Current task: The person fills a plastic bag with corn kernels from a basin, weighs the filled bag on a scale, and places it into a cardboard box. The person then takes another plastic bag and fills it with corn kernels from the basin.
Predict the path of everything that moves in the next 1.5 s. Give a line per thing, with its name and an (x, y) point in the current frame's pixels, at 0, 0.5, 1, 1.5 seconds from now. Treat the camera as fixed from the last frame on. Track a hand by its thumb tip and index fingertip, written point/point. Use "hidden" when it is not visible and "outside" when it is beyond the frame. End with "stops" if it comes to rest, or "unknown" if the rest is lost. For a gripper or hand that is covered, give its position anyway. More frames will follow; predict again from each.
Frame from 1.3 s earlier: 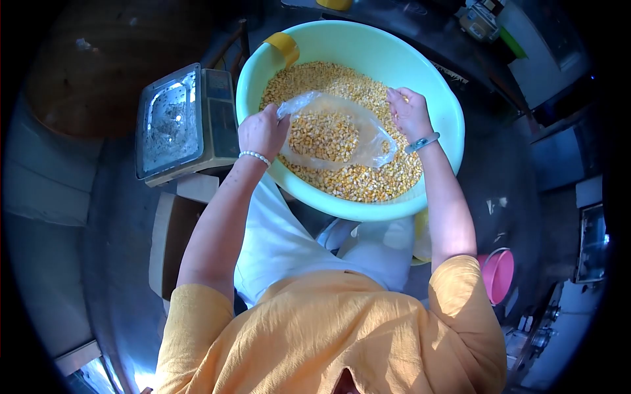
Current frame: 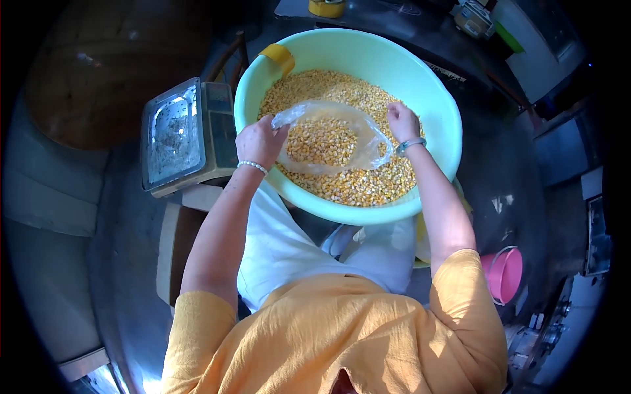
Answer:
right hand: (387, 110)/(390, 106) (365, 149)/(367, 148) (366, 144)/(365, 146) (379, 120)/(385, 121)

